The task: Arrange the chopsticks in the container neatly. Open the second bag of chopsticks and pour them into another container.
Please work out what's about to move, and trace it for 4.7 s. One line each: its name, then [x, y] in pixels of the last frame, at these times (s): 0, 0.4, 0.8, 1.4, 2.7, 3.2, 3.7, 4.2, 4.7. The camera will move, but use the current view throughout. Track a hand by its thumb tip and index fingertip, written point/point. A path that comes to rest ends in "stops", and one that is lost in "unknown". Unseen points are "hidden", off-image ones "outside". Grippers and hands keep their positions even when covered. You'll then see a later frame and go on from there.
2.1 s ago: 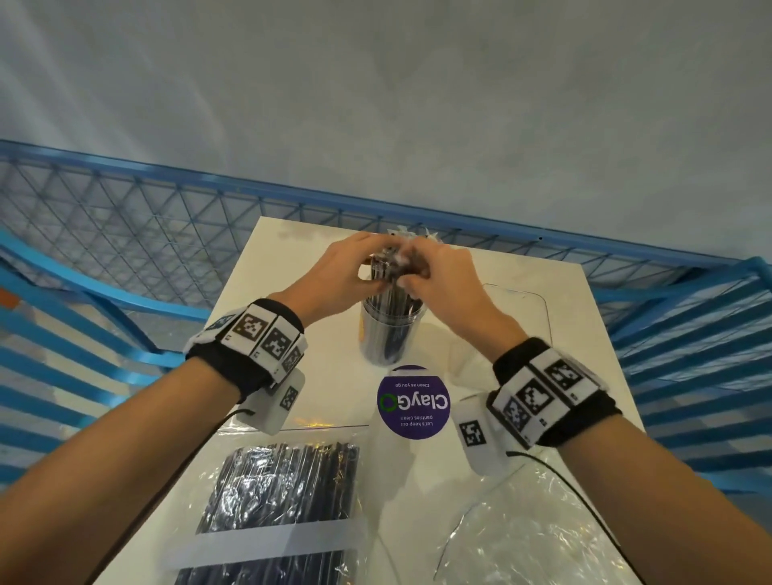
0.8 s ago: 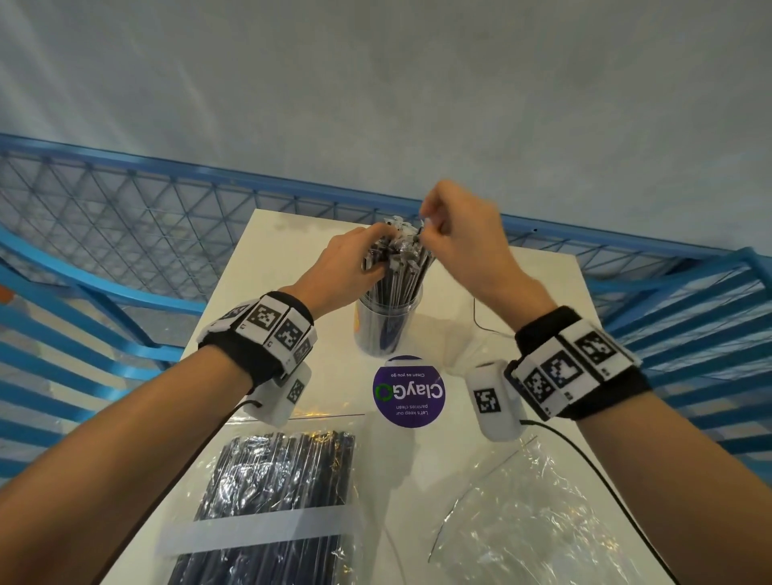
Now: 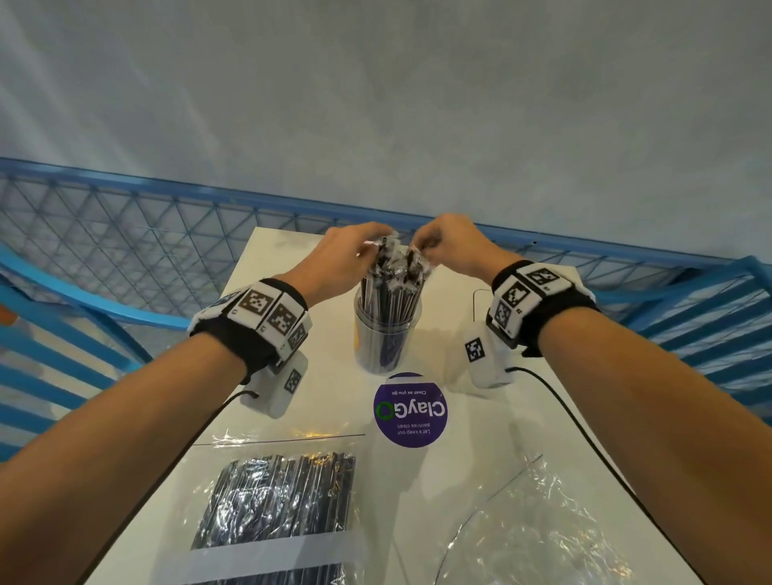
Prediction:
bunch of black wrapped chopsticks: [271, 525] [271, 525] [271, 525] [271, 525] [271, 525] [271, 525] [271, 525] [271, 525] [274, 560]
clear zip bag with white stripe: [268, 531] [268, 531] [268, 531] [268, 531] [268, 531] [268, 531] [268, 531] [265, 545] [273, 550]
left hand: [370, 244]/[391, 228] [409, 225]/[402, 210] [395, 240]/[383, 202] [387, 227]/[406, 206] [381, 295]/[377, 268] [387, 290]/[394, 253] [360, 372]/[369, 338] [203, 519]/[209, 485] [201, 535]/[217, 489]
right hand: [427, 255]/[413, 254] [397, 204]/[392, 193] [407, 225]/[404, 201] [419, 269]/[420, 220] [431, 265]/[421, 241] [428, 281]/[421, 259] [427, 410]/[410, 408] [322, 483]/[308, 450] [298, 511]/[322, 460]

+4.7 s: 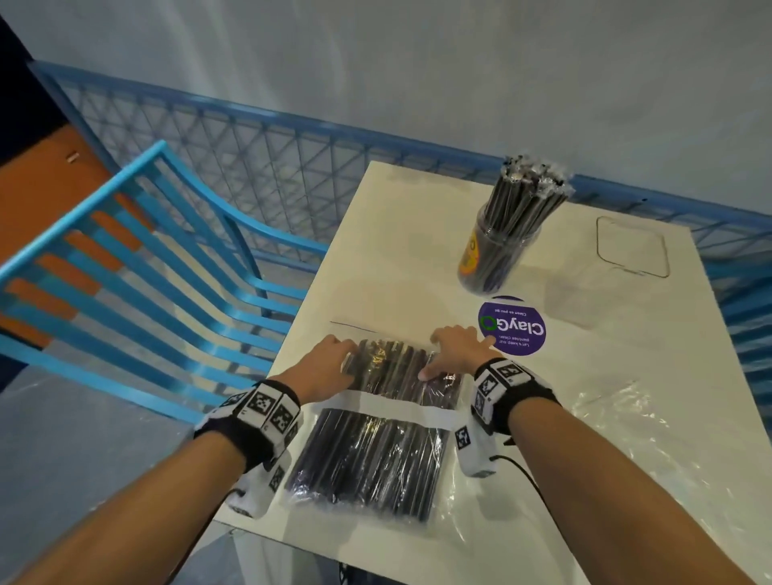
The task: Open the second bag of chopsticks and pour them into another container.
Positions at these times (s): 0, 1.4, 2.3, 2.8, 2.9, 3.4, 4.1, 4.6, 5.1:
bunch of black wrapped chopsticks: [380, 428] [444, 344] [453, 340] [457, 344] [466, 333] [449, 325] [462, 340] [457, 337] [475, 335]
clear zip bag with white stripe: [382, 419] [435, 323] [441, 326] [437, 333] [458, 319] [452, 332] [464, 323] [456, 324] [476, 330]
left hand: [351, 376]/[358, 350] [439, 300]/[434, 307] [464, 275]/[451, 285] [443, 275]/[448, 281] [438, 276]/[444, 286] [374, 287]/[382, 284] [423, 375]/[438, 244] [438, 389]/[426, 268] [451, 338]/[418, 259]
right hand: [420, 378]/[436, 349] [450, 338]/[448, 329] [469, 278]/[474, 301] [479, 285]/[475, 293] [510, 276]/[508, 283] [564, 293]/[548, 271] [542, 394]/[508, 285] [524, 354]/[494, 285] [531, 368]/[493, 306]

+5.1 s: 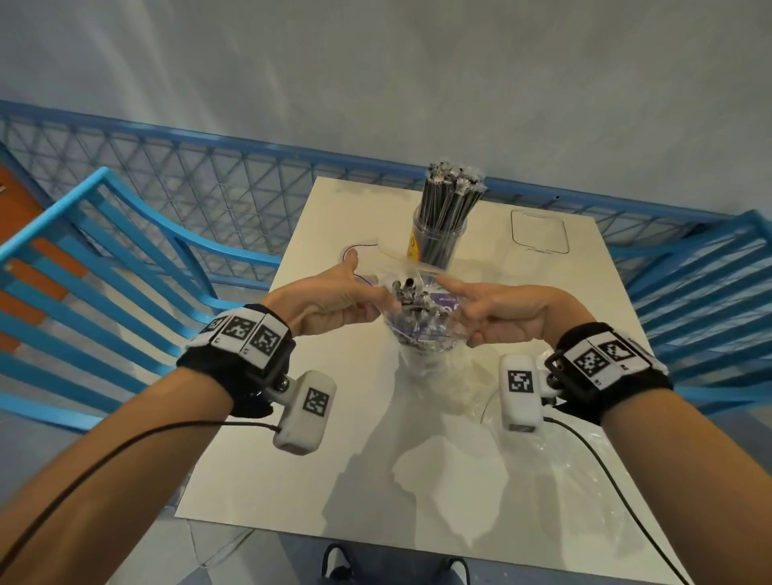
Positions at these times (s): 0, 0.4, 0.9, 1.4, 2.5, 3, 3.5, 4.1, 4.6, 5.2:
bunch of black wrapped chopsticks: [419, 316] [407, 318] [391, 324] [479, 295] [710, 253] [700, 261] [672, 251] [681, 251] [684, 246] [664, 235]
clear zip bag with white stripe: [419, 311] [410, 306] [419, 312] [475, 261] [724, 248] [716, 249] [688, 241] stops
left hand: [391, 311]/[360, 252] [377, 287]/[399, 227] [361, 277]/[420, 263] [407, 195]/[425, 172] [668, 253]/[659, 239] [674, 229]/[679, 226] [675, 188]/[642, 128] [681, 211]/[651, 232] [647, 270]/[645, 250] [633, 204]/[629, 221]
right hand: [457, 327]/[424, 282] [442, 336]/[432, 318] [477, 296]/[474, 214] [532, 172]/[531, 195] [717, 294]/[723, 213] [695, 266]/[680, 238] [676, 270]/[671, 235] [681, 251]/[663, 235] [683, 238]/[689, 216] [639, 223]/[615, 199]

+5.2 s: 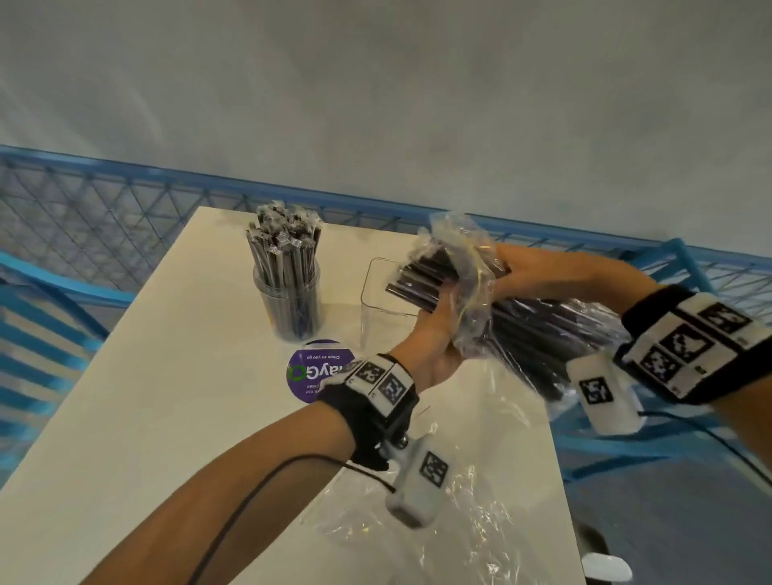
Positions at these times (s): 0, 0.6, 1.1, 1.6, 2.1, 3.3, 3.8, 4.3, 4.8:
bunch of black wrapped chopsticks: [501, 311] [478, 272] [471, 264] [476, 268] [464, 272] [453, 262] [452, 263] [454, 264] [444, 262]
clear zip bag with white stripe: [525, 320] [503, 295] [503, 290] [506, 289] [505, 286] [483, 265] [477, 266] [479, 267] [462, 266]
left hand: [467, 271]/[481, 284] [431, 245]/[475, 263] [422, 246]/[491, 253] [417, 251]/[485, 283] [443, 250]/[470, 276] [405, 249]/[474, 265] [411, 248]/[453, 264] [431, 242]/[472, 270] [417, 259]/[456, 266]
right hand: [456, 304]/[445, 265] [452, 293]/[432, 262] [456, 282]/[445, 244] [468, 288]/[447, 240] [452, 302]/[441, 244] [440, 281]/[449, 255] [446, 274]/[458, 254] [455, 280]/[463, 260] [428, 285]/[435, 252]

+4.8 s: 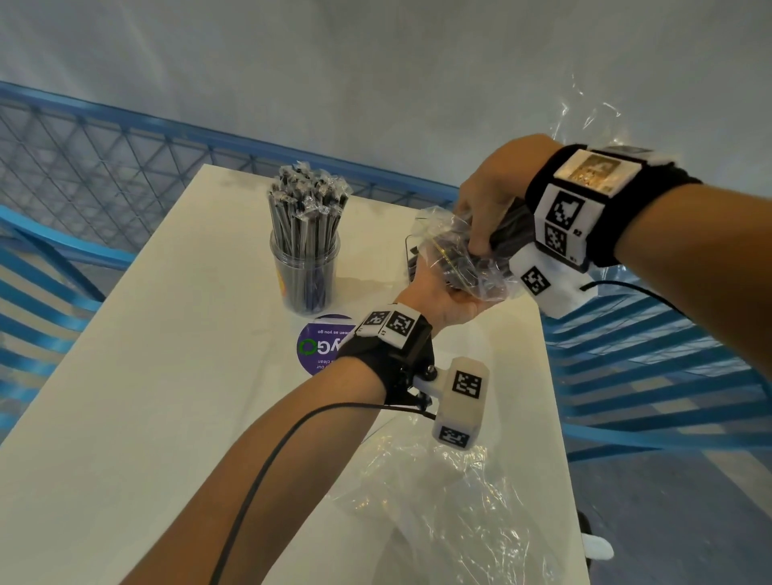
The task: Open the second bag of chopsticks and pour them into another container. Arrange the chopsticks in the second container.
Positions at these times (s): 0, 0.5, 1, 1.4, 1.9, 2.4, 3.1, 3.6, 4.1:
bunch of black wrapped chopsticks: [489, 241] [482, 239] [465, 232] [455, 231] [443, 231] [426, 254] stops
clear zip bag with white stripe: [501, 247] [500, 242] [498, 233] [493, 219] [510, 212] [534, 212] [632, 257] [367, 388] [260, 486]
left hand: [451, 236]/[491, 247] [444, 224]/[493, 246] [449, 218]/[513, 237] [471, 220]/[511, 240] [478, 222]/[539, 269] [483, 221]/[538, 266] [479, 202]/[502, 256] [321, 290]/[300, 289] [268, 358]/[243, 356]
right hand: [467, 265]/[470, 230] [481, 255]/[483, 232] [492, 231]/[472, 195] [479, 231]/[469, 183] [502, 210]/[470, 158] [526, 191]/[491, 152] [569, 246]/[565, 184] [400, 361]/[399, 346] [364, 395]/[369, 384]

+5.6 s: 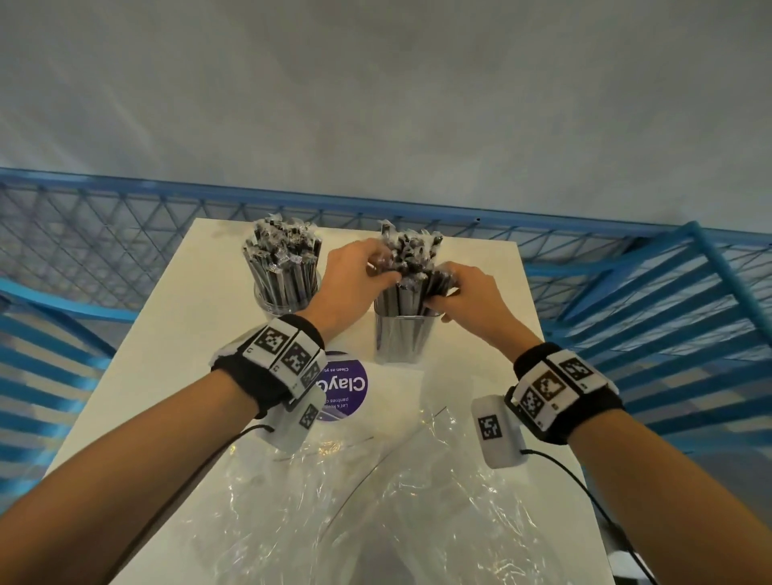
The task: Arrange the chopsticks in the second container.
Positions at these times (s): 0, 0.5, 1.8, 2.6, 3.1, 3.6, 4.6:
left hand: [399, 272]/[390, 252] [383, 255]/[395, 249] [405, 256]/[401, 255] [408, 298]/[401, 270] [381, 228]/[392, 223] [395, 233]/[398, 230] [400, 268]/[417, 217]
right hand: [425, 299]/[432, 292] [453, 262]/[445, 241] [454, 221]/[447, 222] [425, 257]/[417, 245] [440, 253]/[434, 248] [464, 263]/[441, 242] [463, 280]/[455, 251]

